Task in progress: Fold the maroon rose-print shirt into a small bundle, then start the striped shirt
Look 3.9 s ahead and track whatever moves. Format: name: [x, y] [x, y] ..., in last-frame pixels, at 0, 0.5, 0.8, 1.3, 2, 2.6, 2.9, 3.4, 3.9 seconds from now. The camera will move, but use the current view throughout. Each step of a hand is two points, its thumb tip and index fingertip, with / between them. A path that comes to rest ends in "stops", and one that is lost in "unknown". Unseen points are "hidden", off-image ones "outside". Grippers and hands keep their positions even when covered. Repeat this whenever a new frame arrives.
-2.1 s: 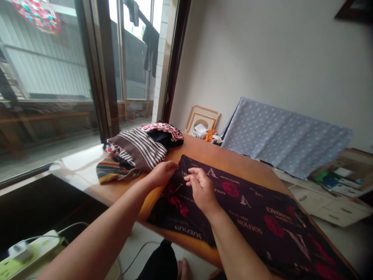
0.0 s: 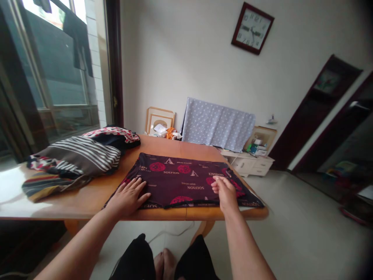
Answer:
maroon rose-print shirt: [182, 184] [181, 183] [178, 183] [181, 184] [180, 183] [176, 183] stops
left hand: [146, 196]/[148, 187] [175, 190]/[177, 187] [214, 200]/[213, 202] [220, 191]/[219, 192] [221, 189]/[220, 193] [223, 197]/[220, 191] [224, 199]/[221, 192] [224, 199]/[221, 192] [222, 198]/[219, 189]
right hand: [217, 178]/[214, 179] [234, 191]/[231, 190] [245, 198]/[242, 197] [247, 197]/[246, 199] [245, 188]/[248, 188] [245, 189]/[248, 183] [247, 193]/[247, 187] [244, 192]/[242, 192] [236, 189]/[236, 185]

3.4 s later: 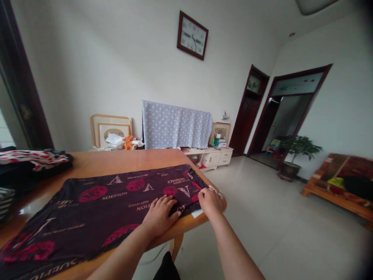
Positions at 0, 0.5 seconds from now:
right hand: [202, 194]/[201, 195] [194, 193]/[195, 189]

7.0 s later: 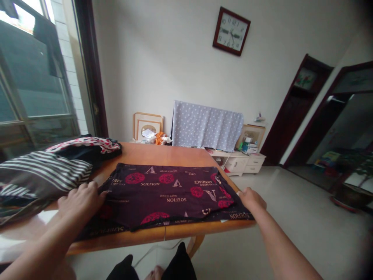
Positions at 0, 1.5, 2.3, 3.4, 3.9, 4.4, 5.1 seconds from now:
left hand: [111, 186]/[103, 186] [156, 172]/[155, 168] [167, 170]/[166, 167] unknown
right hand: [238, 191]/[242, 194] [190, 172]/[194, 168] [173, 169]/[177, 165] [204, 169]/[209, 167] [211, 174]/[213, 172] [208, 203]/[212, 192] [206, 210]/[210, 199]

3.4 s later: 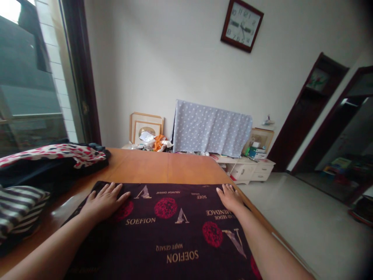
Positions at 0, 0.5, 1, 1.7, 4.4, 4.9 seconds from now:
maroon rose-print shirt: [163, 237] [162, 240] [154, 258] [156, 268] [159, 248] [154, 247]
right hand: [217, 190]/[222, 185] [231, 201]/[232, 195] [240, 271]/[240, 241] outside/[236, 251] unknown

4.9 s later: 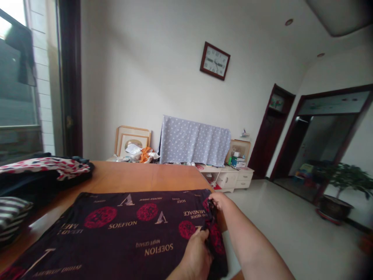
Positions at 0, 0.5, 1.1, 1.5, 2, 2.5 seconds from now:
maroon rose-print shirt: [134, 241] [95, 269] outside outside [76, 273] [88, 263]
left hand: [210, 232]/[213, 223] [165, 234]/[172, 216] outside outside outside outside

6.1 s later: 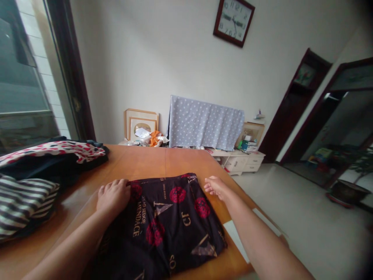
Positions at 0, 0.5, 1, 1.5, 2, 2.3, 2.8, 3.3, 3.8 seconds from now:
maroon rose-print shirt: [162, 219] [165, 224] [163, 226] [165, 225] [163, 223] [165, 224] [165, 231] [165, 228] [164, 244]
right hand: [205, 180]/[205, 184] [218, 222]/[224, 224] [220, 222]/[219, 222] [223, 217]/[223, 223] [214, 208]/[215, 208] [215, 210]/[217, 211] [231, 249]/[223, 243] [234, 231]/[226, 226] [236, 250]/[231, 250]

